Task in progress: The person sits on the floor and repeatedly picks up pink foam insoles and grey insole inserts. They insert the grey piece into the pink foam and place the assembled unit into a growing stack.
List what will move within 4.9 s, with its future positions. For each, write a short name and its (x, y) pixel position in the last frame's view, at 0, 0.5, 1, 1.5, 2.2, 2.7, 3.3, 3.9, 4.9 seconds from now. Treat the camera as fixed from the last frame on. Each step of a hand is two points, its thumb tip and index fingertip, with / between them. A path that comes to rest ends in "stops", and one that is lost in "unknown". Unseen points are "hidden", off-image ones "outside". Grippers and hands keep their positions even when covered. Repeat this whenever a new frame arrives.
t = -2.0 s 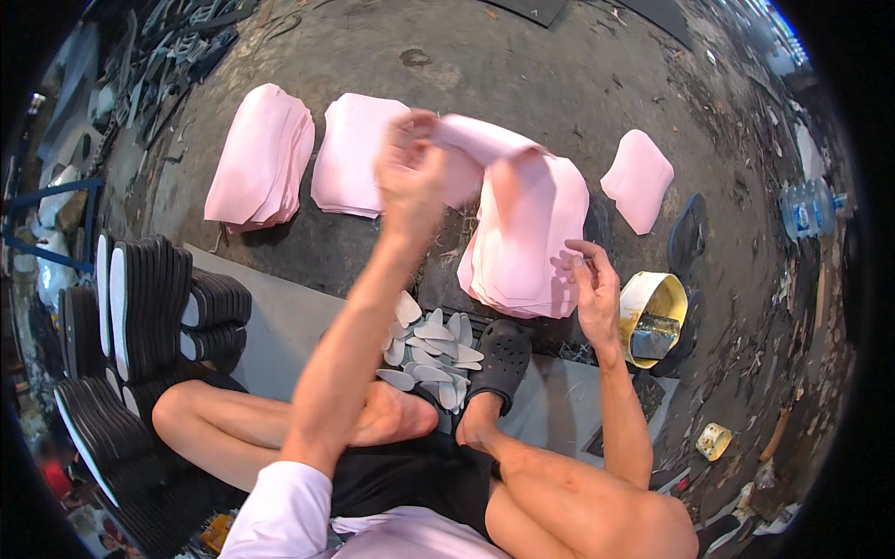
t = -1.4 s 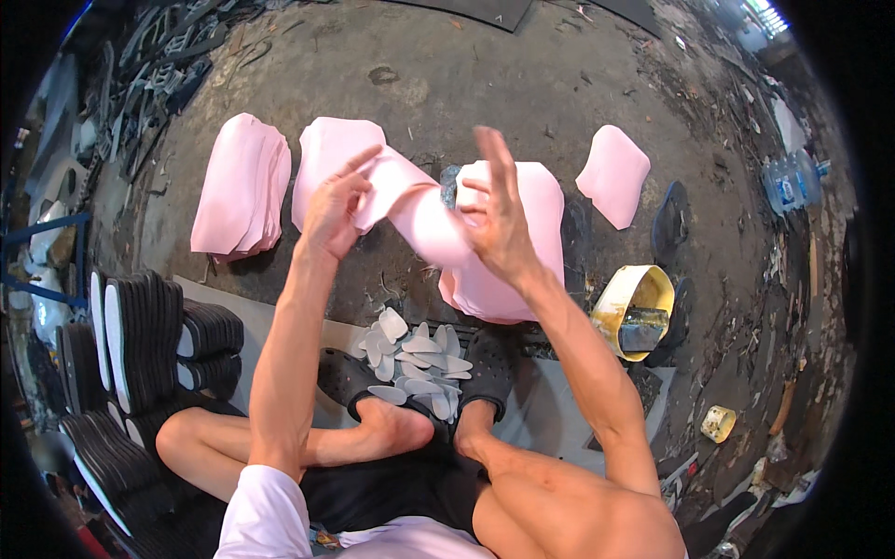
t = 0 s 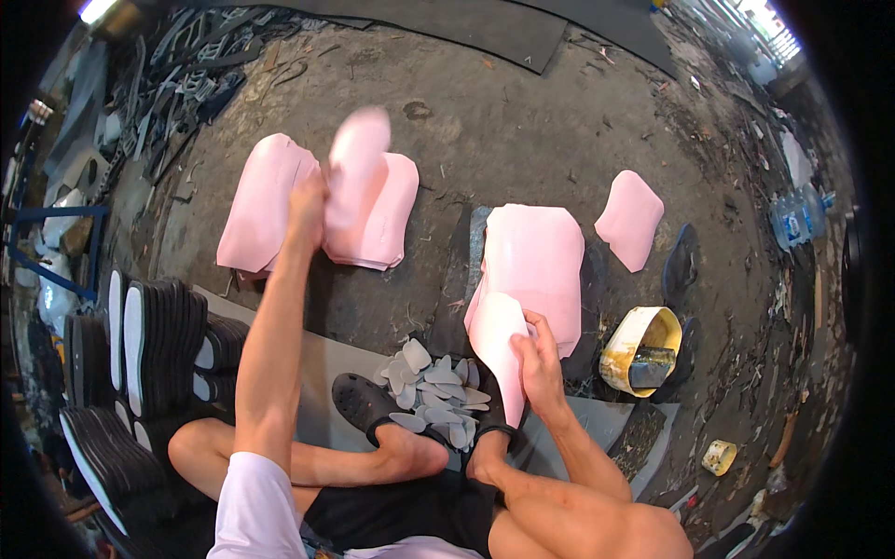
pink foam sheet: (355, 170) (381, 205) (381, 205) (381, 205) (381, 205) (381, 205) (381, 205) (381, 205) hidden
pink foam sheet: (499, 342) (513, 317) (543, 301) (585, 227) (548, 267) (553, 256) (554, 265) (544, 265) (398, 209)
grey teardrop insert: hidden hidden hidden (426, 348) (529, 320) (539, 307) (539, 316) hidden hidden
left hand: (355, 185)/(363, 168) (487, 264)/(497, 276) (470, 277)/(475, 295) (428, 353)/(423, 343) (528, 336)/(539, 318) (530, 332)/(537, 310) (532, 330)/(535, 309) (534, 312)/(513, 289) (425, 337)/(427, 310)
right hand: (532, 335)/(531, 318) (531, 339)/(538, 312) (572, 312)/(575, 286) (575, 298)/(578, 280) (548, 325)/(551, 312) (577, 291)/(572, 289) (556, 317)/(552, 303) (548, 337)/(546, 313) (558, 351)/(545, 313)

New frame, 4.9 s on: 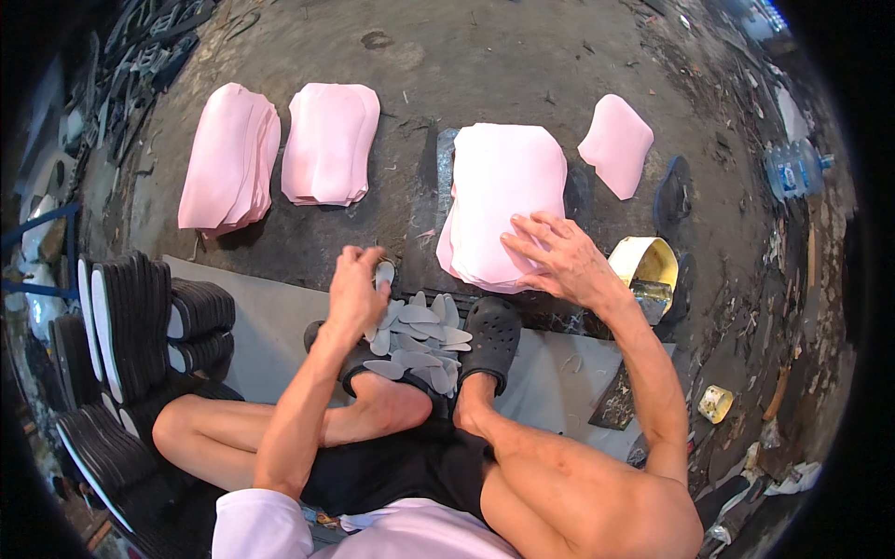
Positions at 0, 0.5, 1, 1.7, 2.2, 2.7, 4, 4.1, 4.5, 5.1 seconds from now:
pink foam sheet: (509, 200) (509, 200) (509, 204) (500, 130) (489, 186) (495, 163) (486, 178) (488, 185) (552, 189) (496, 199)
grey teardrop insert: (383, 275) (355, 263) (387, 233) (494, 229) (498, 231) (503, 232) hidden hidden hidden hidden
left hand: (379, 278)/(378, 249) (360, 262)/(356, 249) (373, 246)/(377, 230) (490, 267)/(498, 238) (495, 266)/(496, 247) (493, 265)/(500, 236) (499, 255)/(495, 237) (495, 253)/(484, 235) (491, 271)/(533, 238) (439, 316)/(426, 304)
right hand: (527, 280)/(507, 238) (551, 278)/(523, 227) (557, 274)/(541, 252) (565, 196)/(553, 159) (520, 253)/(518, 225) (538, 214)/(530, 204) (524, 239)/(516, 224) (520, 248)/(513, 229) (558, 168)/(556, 183) (531, 269)/(507, 234)

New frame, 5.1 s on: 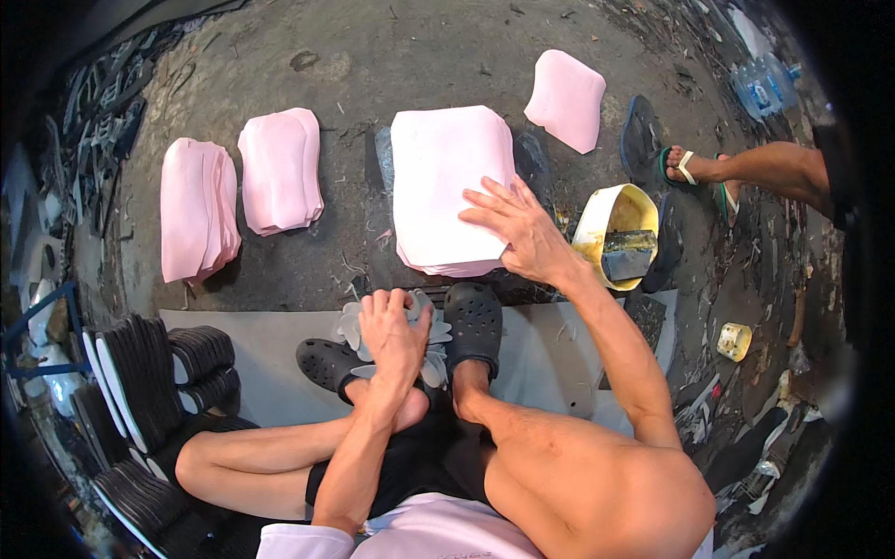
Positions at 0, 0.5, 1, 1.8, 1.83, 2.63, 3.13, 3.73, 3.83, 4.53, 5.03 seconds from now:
pink foam sheet: (450, 183) (484, 132) (435, 179) (437, 176) (437, 178) (432, 178) (429, 177) (413, 173) (417, 171) (461, 29) (445, 144)
grey teardrop insert: hidden (372, 308) (376, 304) (469, 261) (469, 261) (477, 256) hidden hidden hidden (471, 220) (468, 218)
left hand: (422, 311)/(406, 301) (387, 305)/(378, 296) (395, 286)/(391, 278) (476, 264)/(469, 242) (475, 265)/(470, 242) (463, 250)/(464, 242) (466, 253)/(465, 243) (457, 255)/(444, 220) (460, 248)/(453, 213) (465, 246)/(469, 222) (463, 244)/(466, 220)
right hand: (502, 246)/(468, 216) (541, 162)/(524, 146) (493, 223)/(472, 196) (499, 203)/(481, 191) (499, 200)/(481, 187) (483, 267)/(482, 234) (468, 294)/(471, 274) (449, 231)/(431, 191) (451, 222)/(431, 187) (543, 99)/(498, 45) (496, 183)/(498, 187)

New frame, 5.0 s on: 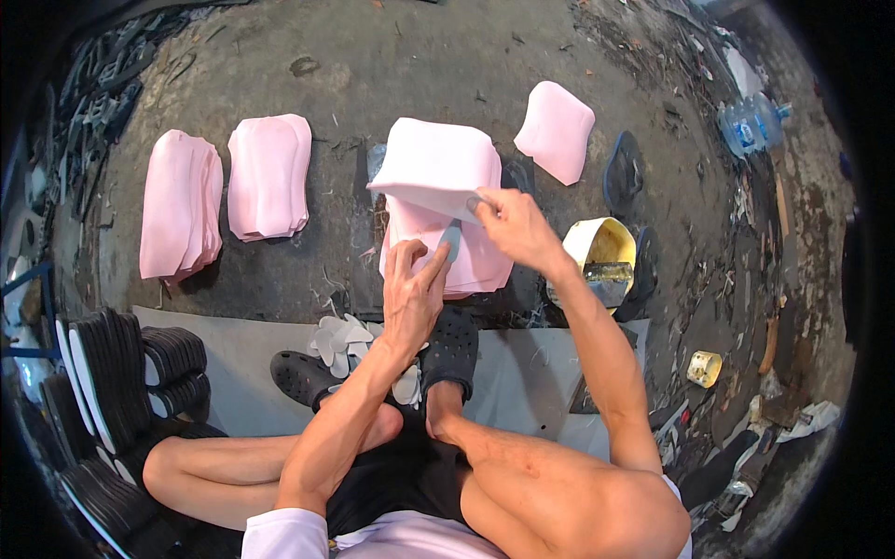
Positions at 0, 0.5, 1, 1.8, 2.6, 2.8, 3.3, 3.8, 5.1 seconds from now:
pink foam sheet: (435, 168) (436, 175) (434, 178) (254, 175) (270, 175) stops
pink foam sheet: hidden hidden hidden (434, 209) (445, 210) (447, 196) (480, 147) (464, 189) (463, 181)
grey teardrop insert: hidden hidden hidden hidden hidden (389, 333) (356, 294) hidden (441, 243)
left hand: (444, 267)/(449, 244) (448, 260)/(447, 239) (445, 258)/(445, 240) (239, 218)/(228, 217) (401, 329)/(391, 322) (397, 332)/(389, 328) (355, 299)/(347, 281) (429, 278)/(434, 254) (435, 262)/(435, 239)
right hand: (480, 210)/(482, 213) (480, 236)/(469, 222) (471, 245)/(461, 229) (472, 254)/(470, 237) (478, 283)/(466, 259) (488, 208)/(486, 200) (508, 245)/(486, 222) (500, 255)/(478, 234) (465, 243)/(451, 228)

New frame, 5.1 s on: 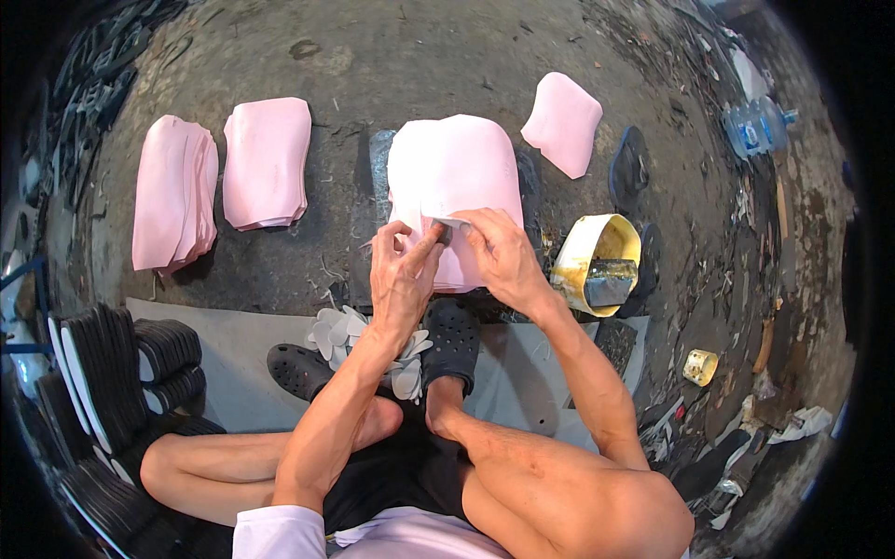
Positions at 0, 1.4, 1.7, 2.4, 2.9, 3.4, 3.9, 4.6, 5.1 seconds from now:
pink foam sheet: (468, 170) (454, 202) (485, 168) (451, 157) (453, 161) (454, 172) (452, 169) (452, 168) (449, 176)
grey teardrop insert: hidden (362, 308) (410, 243) (442, 229) (442, 226) (442, 241) (441, 236) (439, 232) hidden
left hand: (436, 253)/(437, 229) (361, 308)/(357, 301) (407, 257)/(403, 241) (433, 259)/(442, 226) (431, 256)/(438, 225) (447, 262)/(424, 239) (444, 255)/(436, 231) (438, 252)/(433, 228) (433, 240)/(417, 237)
right hand: (469, 235)/(455, 219) (461, 283)/(442, 248) (530, 174)/(513, 162) (495, 206)/(480, 191) (487, 212)/(475, 196) (468, 242)/(452, 228) (471, 232)/(453, 217) (476, 230)/(459, 214) (467, 262)/(453, 234)

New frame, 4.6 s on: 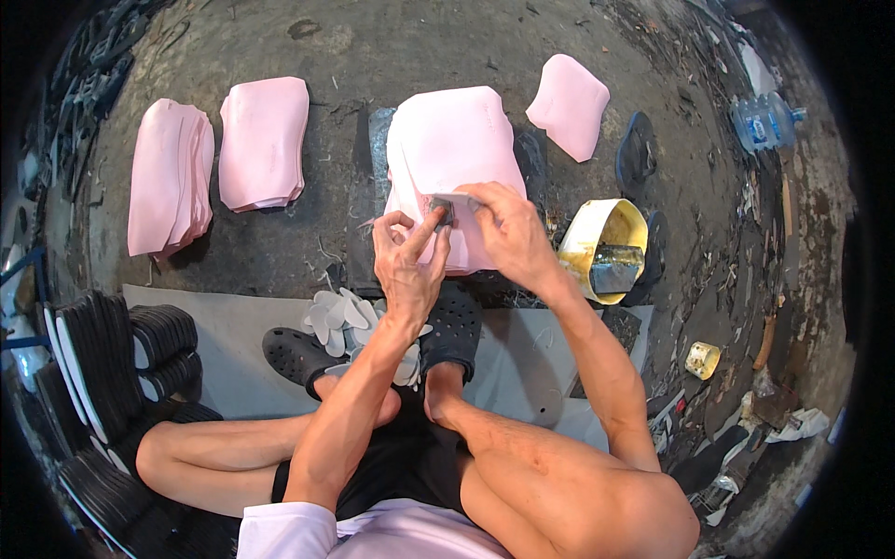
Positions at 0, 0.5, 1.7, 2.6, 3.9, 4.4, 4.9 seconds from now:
pink foam sheet: (456, 147) (453, 155) (262, 141) stops
pink foam sheet: hidden hidden (450, 178) (542, 39) (466, 149) (461, 162) (472, 134)
grey teardrop insert: hidden hidden hidden (387, 256) (445, 213) hidden hidden
left hand: (440, 233)/(435, 209) (436, 220)/(419, 217) (386, 310)/(353, 303) (392, 258)/(392, 240) (438, 233)/(437, 207) (434, 253)/(440, 218) (370, 298)/(366, 270)
right hand: (480, 210)/(463, 194) (470, 244)/(456, 214) (489, 260)/(456, 218) (619, 156)/(596, 112) (472, 209)/(458, 196) (454, 251)/(448, 223) (520, 71)/(513, 88)

